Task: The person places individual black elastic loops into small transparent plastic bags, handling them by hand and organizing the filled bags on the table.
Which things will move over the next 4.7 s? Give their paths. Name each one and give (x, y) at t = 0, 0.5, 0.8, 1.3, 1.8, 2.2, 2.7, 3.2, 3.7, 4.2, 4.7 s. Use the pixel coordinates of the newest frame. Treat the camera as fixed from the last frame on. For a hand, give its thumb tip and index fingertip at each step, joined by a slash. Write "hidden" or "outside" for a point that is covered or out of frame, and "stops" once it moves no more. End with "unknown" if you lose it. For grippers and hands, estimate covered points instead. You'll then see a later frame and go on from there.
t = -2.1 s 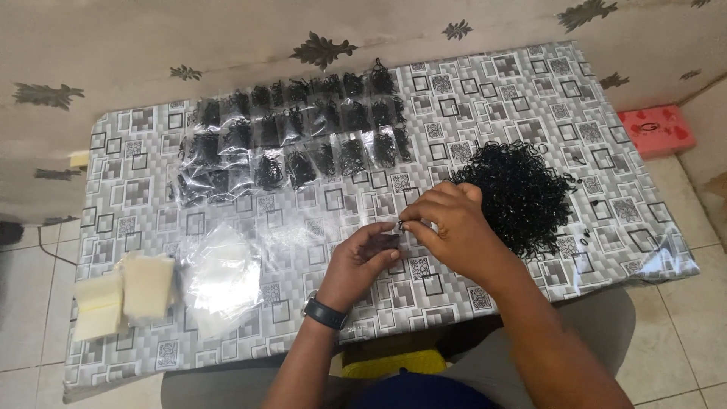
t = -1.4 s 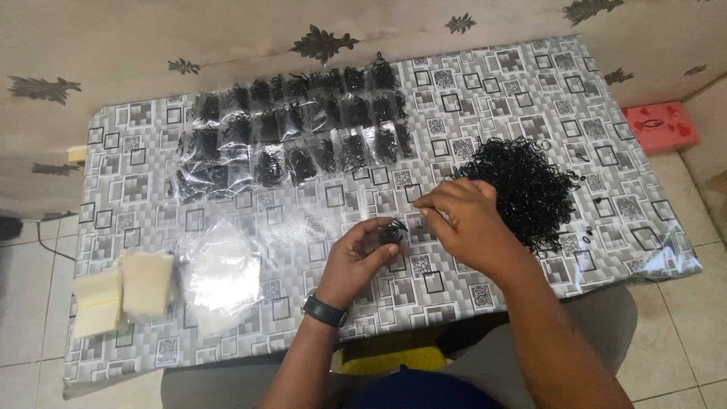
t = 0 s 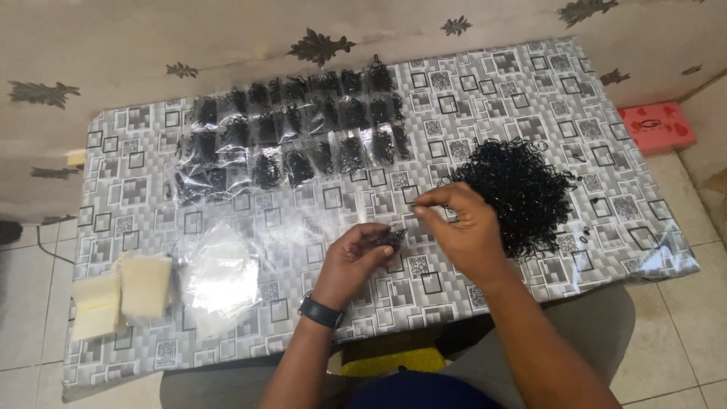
small clear plastic bag of black loops: (382, 240) (382, 236) (382, 237) (374, 232) (383, 238) (378, 231) (359, 198) (370, 217) (370, 215) (357, 209) (353, 213)
black elastic loop: (411, 210) (388, 225) (387, 231) hidden hidden hidden hidden hidden hidden hidden hidden
black elastic loop: hidden hidden hidden (454, 204) (400, 220) (387, 224) hidden hidden hidden hidden hidden
black elastic loop: hidden hidden hidden hidden hidden hidden (444, 197) (415, 195) (380, 194) hidden hidden
left hand: (390, 251)/(386, 228) (390, 251)/(384, 222) (393, 251)/(386, 220) (386, 242)/(378, 222) (394, 252)/(387, 223) (391, 248)/(380, 217) (373, 212)/(363, 181) (384, 228)/(378, 189) (386, 230)/(375, 190) (360, 214)/(362, 205) (349, 211)/(354, 205)
right hand: (416, 212)/(416, 204) (399, 221)/(389, 220) (403, 223)/(380, 217) (467, 210)/(459, 206) (400, 216)/(399, 209) (404, 203)/(388, 198) (442, 217)/(444, 206) (425, 197)/(420, 195) (397, 193)/(378, 187) (401, 242)/(398, 229) (404, 243)/(401, 232)

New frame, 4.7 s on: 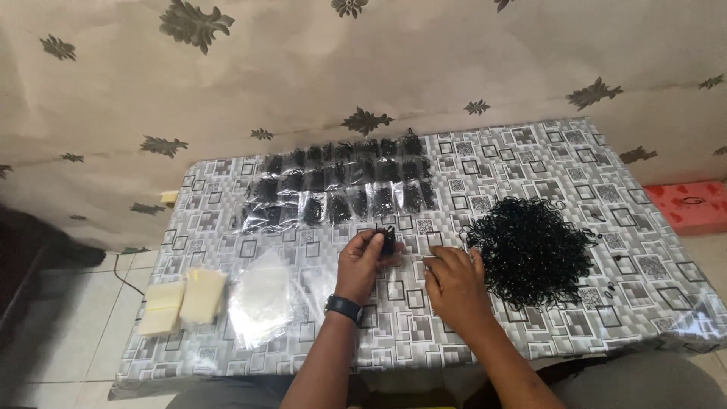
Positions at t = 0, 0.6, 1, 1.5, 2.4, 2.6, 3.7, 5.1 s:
small clear plastic bag of black loops: (384, 242) (381, 240) (281, 197) (276, 192) (266, 183) stops
small clear plastic bag: hidden hidden hidden hidden hidden hidden (242, 274) (363, 275)
left hand: (380, 237)/(385, 234) (382, 237)/(380, 232) (289, 204)/(282, 197) (293, 172)/(273, 149) (278, 220)/(264, 194) (287, 283)/(274, 264) (245, 278)/(240, 264) (366, 274)/(367, 260)
right hand: (427, 273)/(425, 264) (430, 271)/(425, 264) (428, 271)/(422, 260) (429, 271)/(422, 258) (431, 267)/(425, 257) (433, 260)/(443, 243) (479, 223)/(483, 222) (588, 250)/(586, 246)

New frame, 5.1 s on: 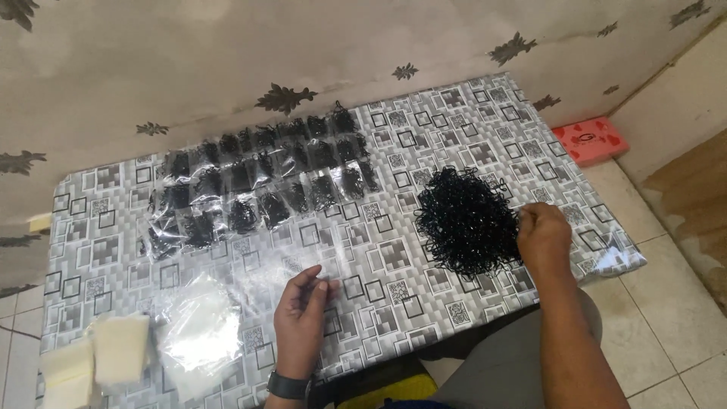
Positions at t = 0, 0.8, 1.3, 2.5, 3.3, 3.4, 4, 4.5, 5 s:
small clear plastic bag: (320, 289) (318, 288) (318, 288) (320, 287) (386, 254) (383, 253) (383, 255) (376, 260) (372, 256)
left hand: (323, 287)/(320, 270) (321, 286)/(319, 269) (320, 286)/(318, 269) (322, 280)/(326, 272) (370, 290)/(370, 255) (379, 298)/(382, 258) (431, 396)/(433, 303) (373, 262)/(378, 244) (364, 258)/(367, 253)
right hand: (527, 213)/(524, 209) (540, 228)/(542, 217) (522, 219)/(517, 214) (485, 212)/(481, 200) (382, 262)/(376, 249) (379, 259)/(377, 256) (376, 252)/(373, 260) (379, 259)/(378, 254) (376, 256)/(383, 248)

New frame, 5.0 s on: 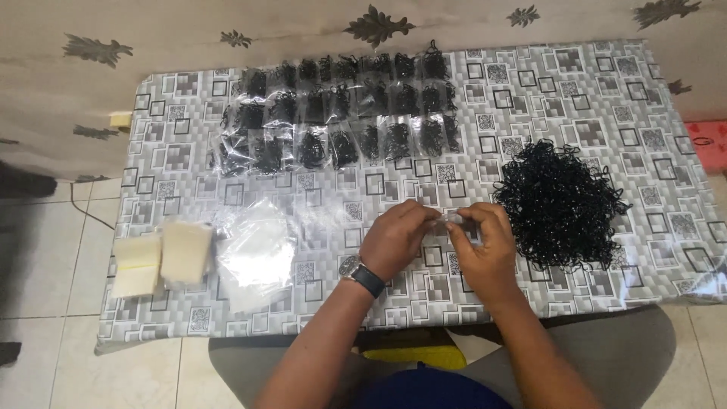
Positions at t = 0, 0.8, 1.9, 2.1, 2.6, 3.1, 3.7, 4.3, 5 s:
small clear plastic bag: (444, 222) (443, 224) (429, 217) (425, 222) (430, 222) (412, 210) (413, 209) (420, 212) (417, 214)
black elastic loop: hidden hidden hidden hidden hidden (505, 192) (505, 189) (440, 201) (432, 206)
left hand: (435, 222)/(439, 216) (438, 222)/(440, 207) (444, 241)/(439, 190) (439, 236)/(441, 195) (433, 231)/(441, 198) (428, 219)/(420, 179) (431, 218)/(416, 179) (434, 224)/(424, 182) (435, 226)/(424, 182)
right hand: (449, 222)/(460, 216) (451, 224)/(454, 224) (441, 223)/(428, 220) (435, 235)/(421, 219) (445, 231)/(430, 213) (501, 212)/(508, 192) (505, 200)/(508, 193) (452, 202)/(447, 197) (449, 196)/(444, 196)

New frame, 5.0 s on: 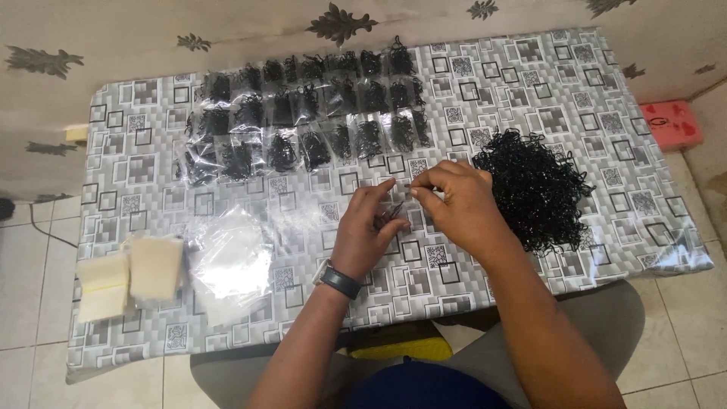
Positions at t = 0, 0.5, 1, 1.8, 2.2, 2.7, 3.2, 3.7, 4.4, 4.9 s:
small clear plastic bag: (389, 211) (387, 209) (387, 204) (389, 209) (391, 209) (368, 195) (382, 197) (385, 203) (377, 204) (383, 209)
black elastic loop: hidden hidden hidden hidden hidden hidden (456, 180) (405, 179) hidden hidden
left hand: (407, 222)/(392, 179) (405, 220)/(388, 177) (406, 217)/(385, 175) (406, 222)/(389, 178) (408, 222)/(390, 177) (389, 203)/(367, 165) (401, 212)/(383, 172) (404, 216)/(386, 171) (398, 215)/(388, 179) (399, 221)/(394, 185)
right hand: (417, 191)/(412, 191) (437, 203)/(439, 188) (494, 197)/(502, 183) (422, 193)/(416, 190) (411, 184)/(407, 174) (484, 197)/(490, 176) (460, 186)/(460, 179) (417, 174)/(405, 172) (461, 189)/(472, 168) (487, 190)/(486, 184)

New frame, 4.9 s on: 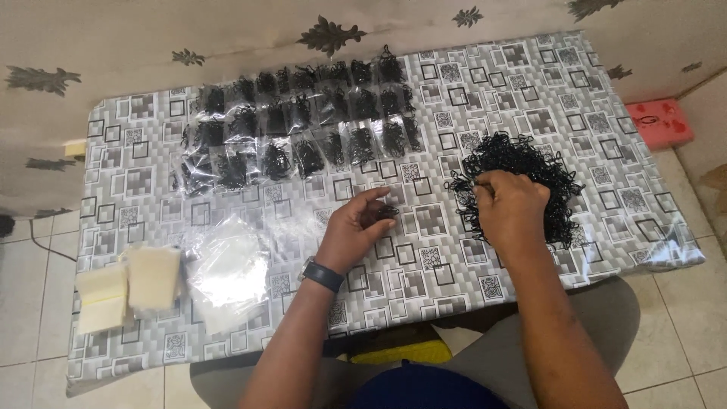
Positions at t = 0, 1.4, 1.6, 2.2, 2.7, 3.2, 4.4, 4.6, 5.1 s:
black elastic loop: (471, 184) (391, 194) (390, 209) hidden hidden hidden hidden hidden hidden
black elastic loop: hidden hidden hidden hidden hidden hidden (494, 193) (497, 189) (432, 184)
left hand: (394, 223)/(388, 188) (395, 229)/(388, 185) (393, 227)/(385, 183) (392, 226)/(383, 184) (389, 222)/(379, 183) (386, 221)/(373, 182) (390, 224)/(381, 185) (390, 227)/(381, 186) (394, 233)/(390, 188)
right hand: (479, 190)/(478, 185) (405, 188)/(389, 186) (424, 183)/(411, 177) (462, 204)/(467, 193) (468, 195)/(466, 191) (474, 203)/(477, 191) (496, 200)/(495, 185) (500, 199)/(499, 189) (434, 196)/(435, 184)

